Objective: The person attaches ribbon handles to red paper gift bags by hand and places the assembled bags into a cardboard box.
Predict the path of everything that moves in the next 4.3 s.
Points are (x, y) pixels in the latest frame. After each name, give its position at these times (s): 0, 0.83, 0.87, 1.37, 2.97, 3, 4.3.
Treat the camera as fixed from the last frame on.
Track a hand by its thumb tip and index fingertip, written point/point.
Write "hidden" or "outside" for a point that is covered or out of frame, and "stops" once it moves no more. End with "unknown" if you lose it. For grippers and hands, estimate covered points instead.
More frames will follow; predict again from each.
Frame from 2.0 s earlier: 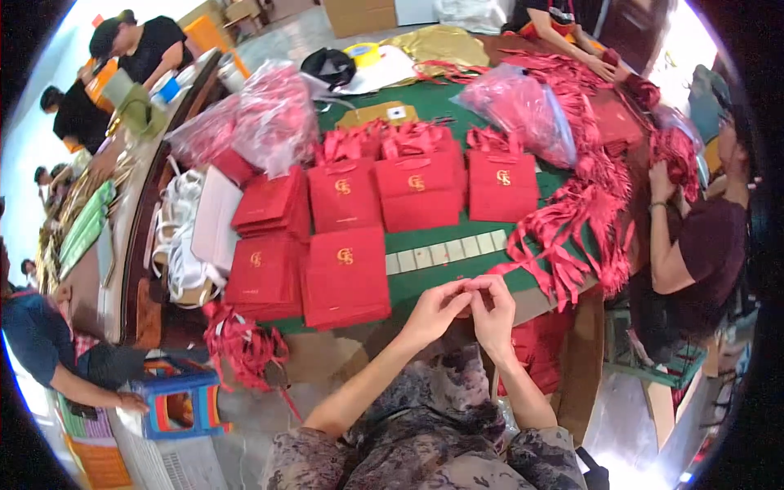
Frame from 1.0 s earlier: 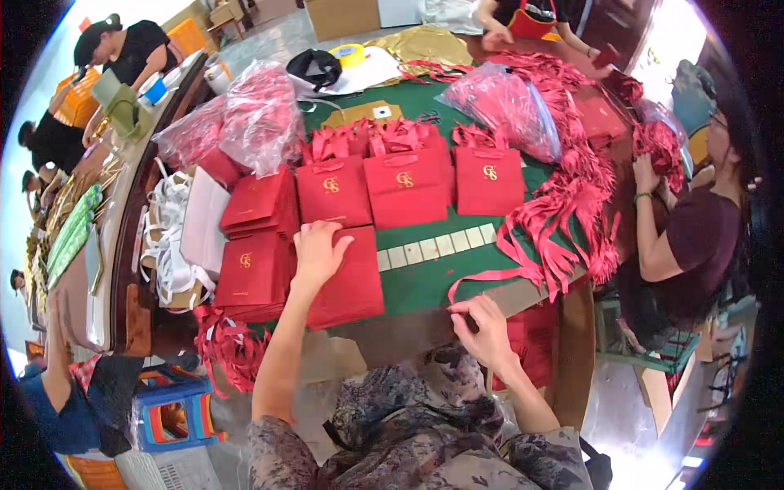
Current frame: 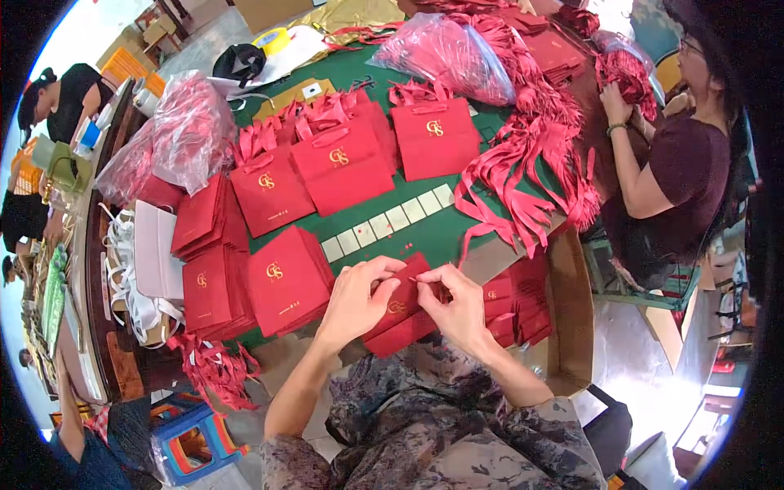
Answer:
red paper gift bag with gold logo: (399, 309) (404, 313) (405, 313) (420, 310) (400, 300) (399, 300) (414, 294)
red satin ribbon: (467, 243) (460, 242) (461, 242) (463, 238) (450, 280) (451, 278) (408, 245)
left hand: (393, 280)/(397, 266) (399, 285)/(406, 272) (399, 284)/(406, 271) (406, 287)/(415, 272) (398, 262)/(400, 256) (396, 261)/(397, 255) (384, 280)/(376, 267)
right hand: (422, 285)/(424, 277) (418, 285)/(423, 279) (419, 285)/(423, 279) (420, 282)/(428, 277) (464, 209)/(463, 205) (472, 210)/(472, 205) (409, 277)/(404, 270)

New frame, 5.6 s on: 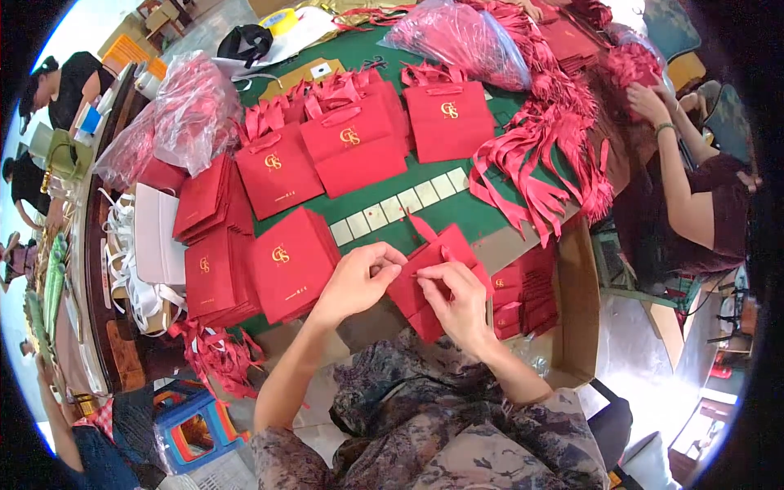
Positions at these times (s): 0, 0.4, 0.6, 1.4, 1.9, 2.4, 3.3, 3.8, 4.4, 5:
red satin ribbon: (441, 250) (446, 248) (435, 243) (422, 292) (439, 257) (468, 311) (446, 316) (457, 273) (467, 233) (476, 230)
left hand: (396, 268)/(400, 264) (399, 271)/(403, 267) (401, 270)/(405, 266) (412, 267)/(415, 256) (410, 270)/(418, 260) (411, 277)/(413, 264) (409, 261)/(409, 251) (413, 259)/(404, 248) (429, 215)/(424, 213) (436, 224)/(430, 218)
right hand: (424, 281)/(425, 272) (424, 281)/(426, 273) (425, 281)/(426, 273) (428, 266)/(432, 264) (425, 268)/(430, 265) (429, 253)/(433, 249) (416, 251)/(420, 253) (446, 193)/(453, 194) (448, 207)/(449, 204) (453, 202)/(449, 200)

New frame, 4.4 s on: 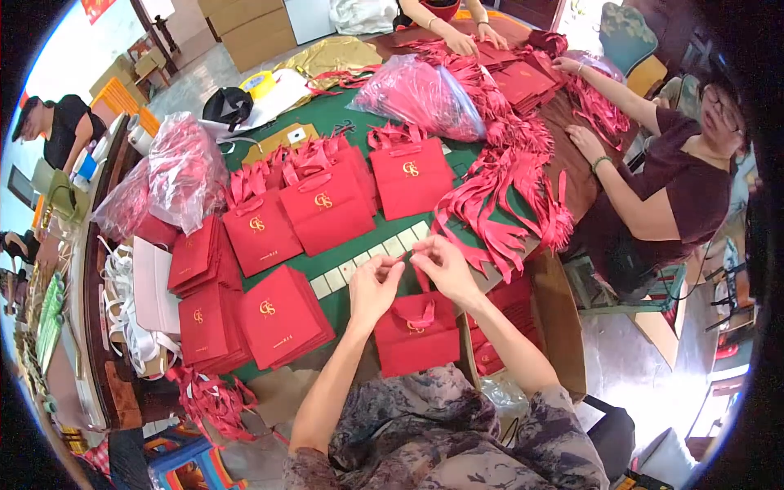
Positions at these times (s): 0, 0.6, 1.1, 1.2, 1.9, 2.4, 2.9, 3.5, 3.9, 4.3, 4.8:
red paper gift bag with gold logo: (416, 333) (416, 333) (418, 334) (414, 336) (381, 328) (377, 324) (377, 324) (377, 324) (394, 330) (399, 335) (409, 338)
red satin ribbon: (420, 279) (425, 276) (432, 259) (429, 260) (414, 265) (414, 265) (414, 265) (414, 265) (407, 256) (406, 255) (395, 271)
red satin ribbon: hidden hidden hidden hidden (453, 240) (419, 244) (415, 254) (420, 266) (442, 266) stops
left hand: (399, 266)/(394, 264) (405, 273)/(400, 268) (409, 339)/(402, 304) (406, 341)/(400, 306) (416, 347)/(411, 310) (429, 315)/(423, 304) (422, 310)/(423, 306) (416, 310)/(425, 308) (403, 309)/(397, 280) (406, 318)/(396, 301) (409, 321)/(400, 311)
right hand: (415, 257)/(416, 254) (419, 252)/(415, 251) (427, 224)/(422, 225) (423, 228)/(419, 228) (468, 261)/(477, 255) (425, 272)/(425, 271) (417, 289)/(420, 287) (428, 318)/(426, 311) (452, 314)/(454, 308) (424, 318)/(425, 310) (421, 320)/(426, 317)

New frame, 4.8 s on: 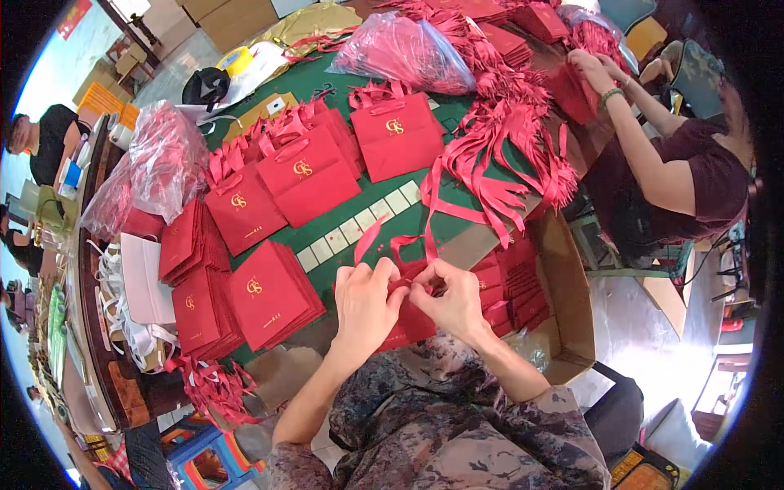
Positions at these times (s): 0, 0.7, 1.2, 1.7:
red satin ribbon: (430, 233) (410, 248) (409, 281) (440, 256)
left hand: (403, 290)/(392, 280) (401, 293)/(399, 280) (392, 291)/(388, 281) (378, 281)/(365, 268)
right hand: (415, 288)/(421, 284) (424, 269)/(426, 262) (394, 262)/(395, 260) (441, 202)/(450, 205)

